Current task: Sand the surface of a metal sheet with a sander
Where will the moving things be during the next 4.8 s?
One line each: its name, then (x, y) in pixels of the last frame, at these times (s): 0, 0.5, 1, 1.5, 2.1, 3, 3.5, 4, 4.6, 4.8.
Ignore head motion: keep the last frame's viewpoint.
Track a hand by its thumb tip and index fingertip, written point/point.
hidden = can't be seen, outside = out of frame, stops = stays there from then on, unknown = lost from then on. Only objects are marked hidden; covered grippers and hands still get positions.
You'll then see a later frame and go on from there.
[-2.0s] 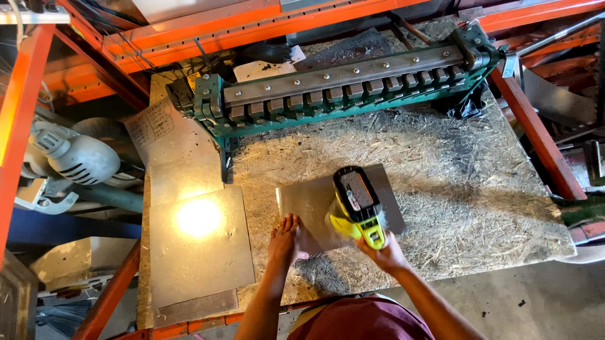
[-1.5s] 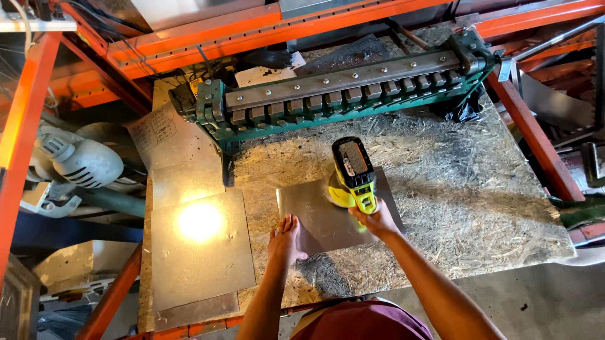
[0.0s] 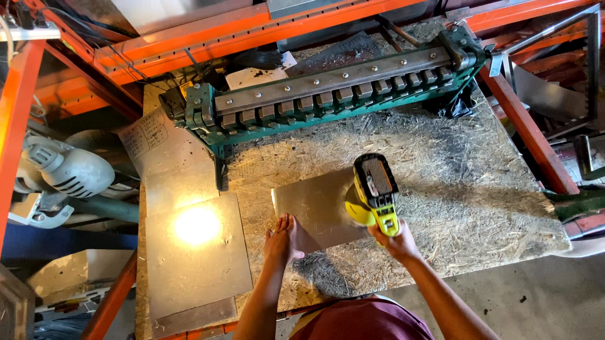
yellow-green and black cordless sander: (374, 195) (364, 165) (375, 190) (398, 219) (363, 182) (341, 205) (336, 215) (316, 182) (321, 198) (328, 214)
left hand: (292, 250)/(294, 217) (305, 258)/(292, 217) (304, 258)/(291, 217) (303, 258)/(290, 214) (304, 257)/(291, 216) (296, 249)/(292, 215) (295, 249)/(293, 216) (301, 256)/(291, 222) (303, 256)/(292, 220) (294, 247)/(292, 219)
right hand: (370, 232)/(376, 237) (362, 202)/(367, 204) (371, 229)/(377, 232) (390, 257)/(397, 262) (360, 221)/(368, 225) (343, 246)/(349, 246) (340, 256)/(350, 258) (316, 218)/(324, 219) (326, 235)/(333, 237) (337, 253)/(344, 256)

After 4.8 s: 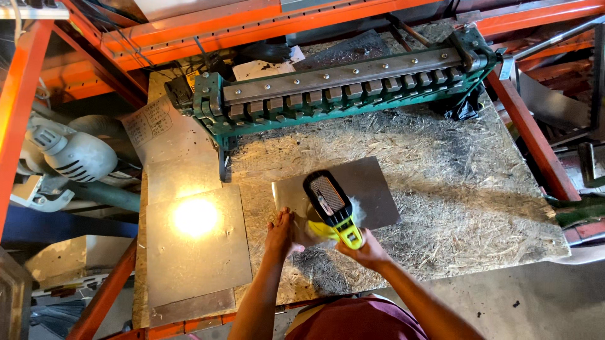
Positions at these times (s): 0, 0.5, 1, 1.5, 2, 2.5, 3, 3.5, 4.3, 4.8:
yellow-green and black cordless sander: (331, 210) (349, 215) (352, 181) (332, 173) (320, 170) (301, 174) (290, 174) (318, 168) (372, 162) (393, 182)
left hand: (294, 242)/(293, 214) (298, 252)/(293, 214) (303, 252)/(294, 217) (302, 252)/(292, 217) (304, 241)/(293, 236) (318, 250)/(294, 228) (316, 249)/(291, 226) (312, 246)/(291, 224) (310, 238)/(294, 215) (307, 238)/(293, 216)
right hand: (338, 249)/(345, 252) (354, 254)/(359, 254) (346, 219)/(356, 224) (327, 210)/(336, 212) (314, 207)/(322, 209) (297, 211)/(304, 209) (288, 211)/(295, 206) (315, 206)/(322, 206) (362, 197)/(368, 200) (382, 220)/(388, 222)

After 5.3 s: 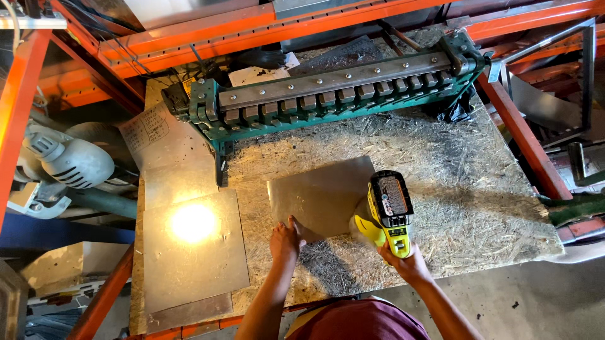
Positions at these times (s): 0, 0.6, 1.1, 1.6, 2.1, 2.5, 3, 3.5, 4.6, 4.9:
yellow-green and black cordless sander: (389, 213) (343, 202) (333, 174) (321, 166) (313, 162) (307, 164) (329, 158) (360, 155) (388, 209) (387, 197)
left hand: (297, 244)/(290, 215) (290, 234)/(291, 222) (290, 231)/(291, 220) (294, 234)/(291, 219) (296, 234)/(291, 220) (299, 239)/(290, 219) (300, 237)/(291, 219) (293, 230)/(293, 225) (288, 242)/(299, 209) (291, 239)/(300, 210)
right hand: (379, 252)/(383, 254) (341, 241)/(349, 242) (326, 211)/(333, 213) (312, 204)/(320, 204) (301, 202)/(308, 199) (300, 200)/(307, 197) (317, 195)/(324, 194) (346, 192)/(353, 191) (377, 244)/(381, 247) (377, 234)/(382, 237)

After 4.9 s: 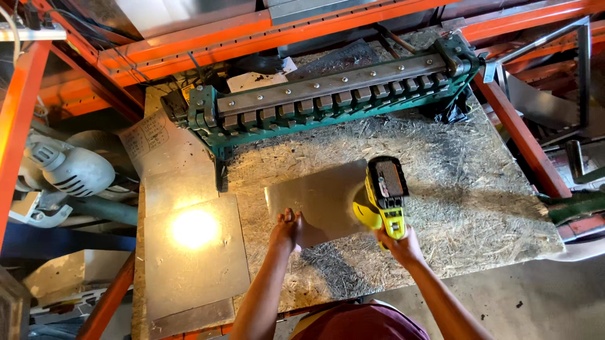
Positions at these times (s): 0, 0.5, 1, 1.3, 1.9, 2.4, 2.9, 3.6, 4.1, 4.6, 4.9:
yellow-green and black cordless sander: (386, 196) (360, 164) (358, 181) (373, 203) (379, 196) (358, 169) (369, 183) (372, 202) (355, 178) (358, 174) (369, 194)
left hand: (291, 240)/(300, 212) (298, 253)/(298, 215) (294, 256)/(299, 219) (290, 252)/(300, 218) (298, 257)/(302, 219) stops
right hand: (377, 233)/(381, 236) (355, 202)/(361, 205) (356, 217)/(360, 220) (368, 241)/(374, 243) (373, 231)/(379, 235) (352, 205)/(357, 208) (362, 222)/(369, 221) (366, 239)/(373, 241) (346, 216)/(353, 216) (350, 211)/(356, 214) (362, 231)/(369, 233)

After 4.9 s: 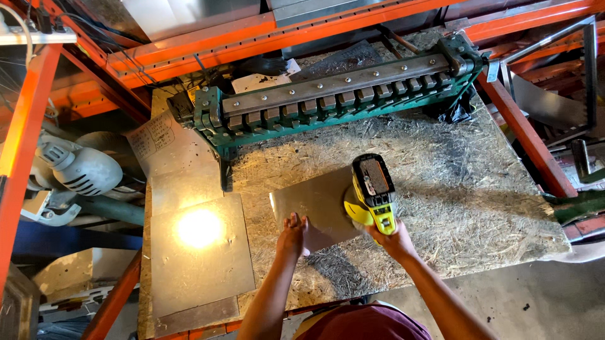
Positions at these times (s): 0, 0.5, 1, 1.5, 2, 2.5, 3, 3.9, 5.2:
yellow-green and black cordless sander: (372, 194) (382, 206) (360, 186) (351, 171) (375, 182) (380, 197) (358, 197) (329, 175) (363, 199)
right hand: (366, 231)/(373, 233) (375, 244)/(380, 247) (356, 226)/(363, 227) (340, 205)/(348, 208) (363, 215)/(372, 221) (366, 232)/(377, 242) (349, 231)/(358, 233) (323, 209)/(333, 210) (358, 234)/(368, 239)

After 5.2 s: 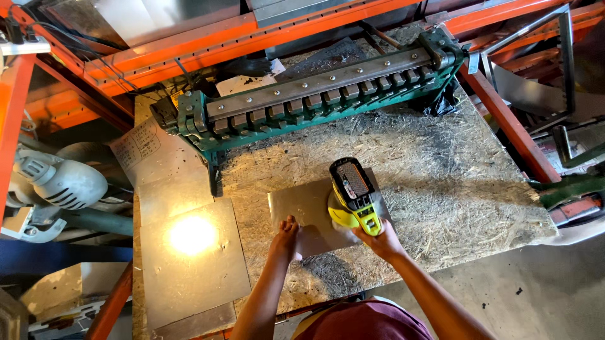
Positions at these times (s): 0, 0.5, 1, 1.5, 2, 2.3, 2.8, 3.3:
yellow-green and black cordless sander: (354, 196) (355, 167) (364, 169) (379, 207) (376, 224) (383, 218) (452, 193) (439, 191)
left hand: (294, 252)/(297, 229) (299, 263)/(297, 232) (297, 265)/(294, 234) (289, 253)/(295, 231) (296, 235)/(298, 230) (290, 241)/(298, 230) (291, 244)/(300, 231) (381, 261)/(368, 247)
right hand: (351, 232)/(361, 237) (348, 201)/(354, 204) (358, 206)/(363, 209) (372, 242)/(379, 248) (393, 254)/(383, 253) (404, 233)/(395, 245) (466, 205)/(450, 223) (446, 204)/(436, 222)

